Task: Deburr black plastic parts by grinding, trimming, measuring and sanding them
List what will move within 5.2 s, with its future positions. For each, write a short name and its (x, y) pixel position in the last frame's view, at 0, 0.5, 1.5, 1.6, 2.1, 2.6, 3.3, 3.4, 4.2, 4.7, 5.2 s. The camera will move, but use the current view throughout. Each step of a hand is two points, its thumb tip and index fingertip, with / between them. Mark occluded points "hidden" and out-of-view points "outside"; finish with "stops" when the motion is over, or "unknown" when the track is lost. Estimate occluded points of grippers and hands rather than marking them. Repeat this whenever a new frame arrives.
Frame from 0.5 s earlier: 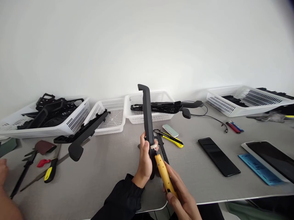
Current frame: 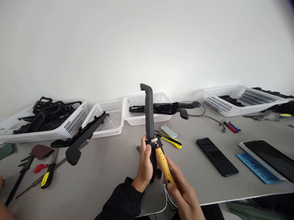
long black plastic trim part: (148, 132) (150, 132) (156, 152) (156, 151) (152, 163) (151, 164) (153, 165) (153, 164) (153, 169) stops
yellow rotary grinder: (165, 167) (166, 170) (175, 161) (175, 162) (171, 170) (168, 172) (168, 157) (168, 155) (169, 160) (173, 174) (169, 166)
right hand: (169, 181)/(166, 160) (170, 183)/(165, 163) (180, 172)/(174, 155) (178, 173)/(174, 155) (176, 183)/(171, 163) (173, 185)/(167, 165) (171, 168)/(166, 150) (171, 167)/(166, 149) (173, 174)/(167, 154) (176, 183)/(169, 168) (172, 174)/(166, 161)

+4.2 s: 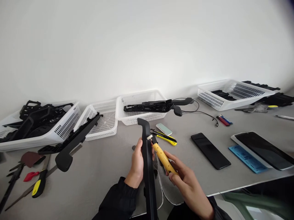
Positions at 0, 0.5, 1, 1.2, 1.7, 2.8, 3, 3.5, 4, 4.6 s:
long black plastic trim part: (148, 170) (146, 170) (146, 170) (146, 170) (146, 171) (145, 172) (145, 173) (145, 174) (138, 170) (145, 175)
yellow rotary grinder: (164, 159) (168, 173) (165, 165) (165, 168) (166, 174) (173, 161) (173, 158) (173, 161) (173, 162) (174, 163)
dark gray sandpaper sheet: (155, 166) (155, 166) (155, 166) (155, 166) (155, 166) (155, 166) (155, 166) (155, 166) (149, 154) (124, 132)
left hand: (144, 138)/(150, 143) (144, 139)/(148, 143) (148, 141)/(151, 142) (147, 140)/(150, 144) (146, 140)/(150, 143) (141, 138)/(146, 140) (140, 138)/(145, 139) (138, 137)/(142, 140) (130, 135)/(136, 136) (133, 137)/(134, 132)
right hand: (168, 173)/(162, 153) (172, 182)/(165, 167) (167, 173)/(161, 160) (168, 174)/(161, 161) (169, 181)/(162, 168) (174, 168)/(170, 154) (174, 165)/(171, 151) (169, 170)/(163, 156) (160, 137)/(160, 143) (122, 146)/(126, 128)

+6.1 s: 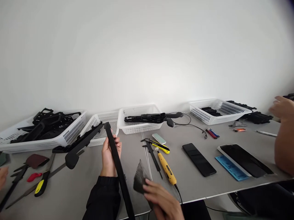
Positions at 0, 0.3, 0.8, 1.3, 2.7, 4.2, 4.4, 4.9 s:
long black plastic trim part: (119, 168) (131, 162) (176, 139) (155, 121) (136, 166) (139, 167) stops
black digital caliper: (153, 156) (153, 156) (153, 156) (153, 156) (148, 153) (149, 154) stops
left hand: (110, 136)/(113, 131) (132, 135)/(135, 133) (198, 149)/(194, 137) (150, 124)/(152, 115) (136, 153)/(141, 155) (141, 158)/(144, 159) (142, 159)/(144, 158) (142, 159)/(143, 153)

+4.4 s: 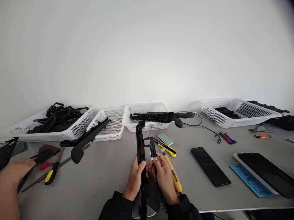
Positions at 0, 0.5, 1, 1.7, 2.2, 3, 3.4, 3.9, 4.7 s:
long black plastic trim part: (142, 168) (142, 169) (140, 167) (142, 148) (143, 147) (143, 147) (143, 147) (127, 138) (161, 115)
black digital caliper: (153, 156) (154, 156) (156, 157) (158, 168) (158, 168) (158, 169) (159, 169) (154, 162) (148, 168)
left hand: (145, 159)/(148, 158) (145, 159)/(147, 153) (138, 154)/(145, 155) (136, 134)/(146, 143) (137, 135)/(147, 138) (138, 135)/(147, 134) (138, 135)/(147, 135) (127, 135)/(129, 130) (146, 120)/(153, 112)
right hand: (153, 155)/(151, 157) (154, 156)/(151, 157) (156, 158)/(155, 167) (160, 170)/(158, 175) (161, 172)/(159, 165) (163, 175)/(162, 158) (163, 175)/(162, 158) (156, 161)/(155, 156) (182, 110)/(183, 111)

